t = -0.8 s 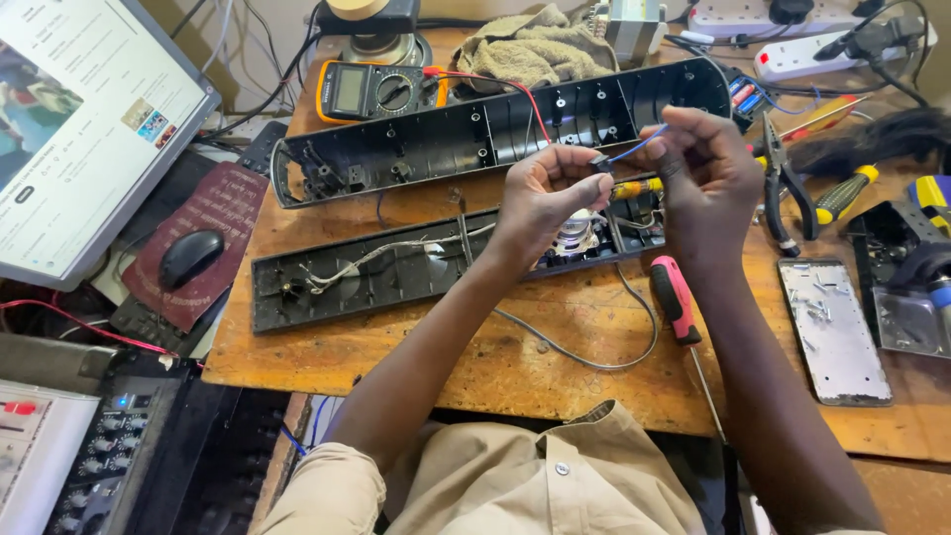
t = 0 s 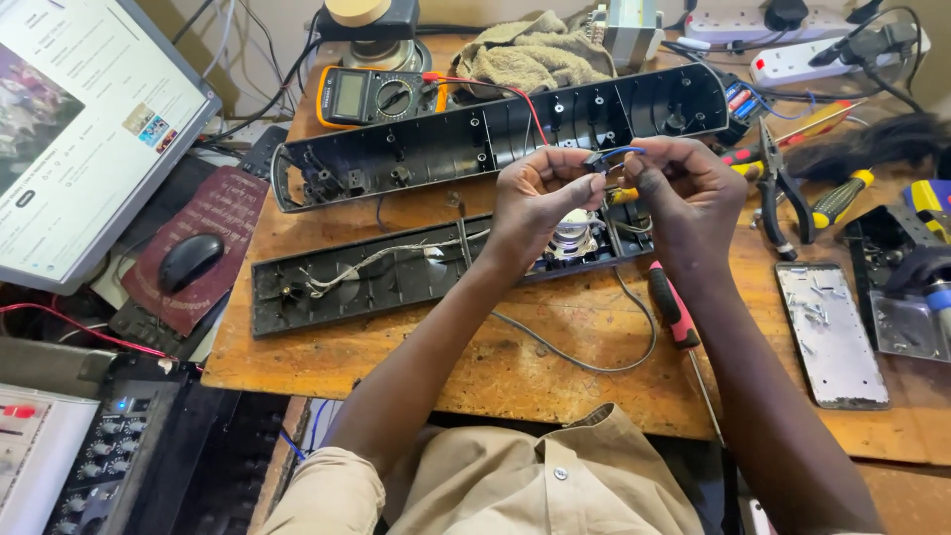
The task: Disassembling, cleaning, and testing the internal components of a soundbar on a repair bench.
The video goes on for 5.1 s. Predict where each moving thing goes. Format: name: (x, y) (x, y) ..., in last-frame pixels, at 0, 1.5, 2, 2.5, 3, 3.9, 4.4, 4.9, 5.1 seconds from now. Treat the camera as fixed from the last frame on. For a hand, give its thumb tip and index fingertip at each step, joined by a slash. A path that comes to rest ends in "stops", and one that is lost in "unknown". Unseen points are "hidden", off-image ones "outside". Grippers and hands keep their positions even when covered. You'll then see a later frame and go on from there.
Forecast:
small black component with blue wire: (603, 159) (599, 158) (483, 128) (348, 95) (316, 77) (343, 107) (362, 129) (351, 147) (368, 160)
orange digital multimeter: (380, 97) (380, 97) (380, 97) (380, 97) (372, 93) (373, 158) (414, 221) (399, 233) (405, 264)
left hand: (603, 178)/(592, 158) (601, 177)/(588, 155) (487, 129)/(482, 124) (357, 96)/(357, 88) (324, 88)/(329, 92) (306, 70)/(310, 59) (380, 139)/(373, 127) (368, 157)/(361, 149) (385, 173)/(381, 165)
right hand: (629, 158)/(639, 144) (618, 168)/(630, 156) (565, 129)/(569, 96) (515, 140)/(522, 91) (446, 64)/(447, 49) (425, 148)/(422, 142) (433, 211)/(435, 177) (433, 222)/(444, 175) (450, 234)/(457, 196)

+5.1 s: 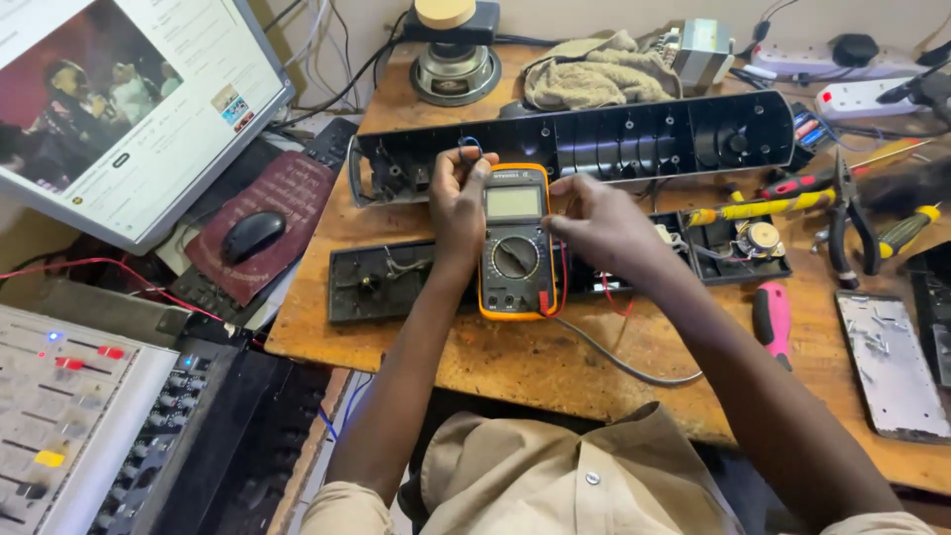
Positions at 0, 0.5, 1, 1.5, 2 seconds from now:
small black component with blue wire: (470, 147) (482, 155) (478, 153) (517, 152) (554, 161)
red multimeter test lead: (609, 297) (650, 192) (648, 240) (664, 262) (727, 242)
black multimeter test lead: (654, 196) (672, 190) (652, 242) (638, 279) (588, 293)
left hand: (484, 161)/(480, 153) (487, 173)/(487, 162) (485, 169)/(484, 155) (531, 163)/(501, 142) (555, 183)/(550, 151)
right hand: (547, 222)/(552, 188) (737, 157)/(735, 104) (714, 185)/(711, 142) (714, 211)/(709, 201) (565, 196)/(567, 188)

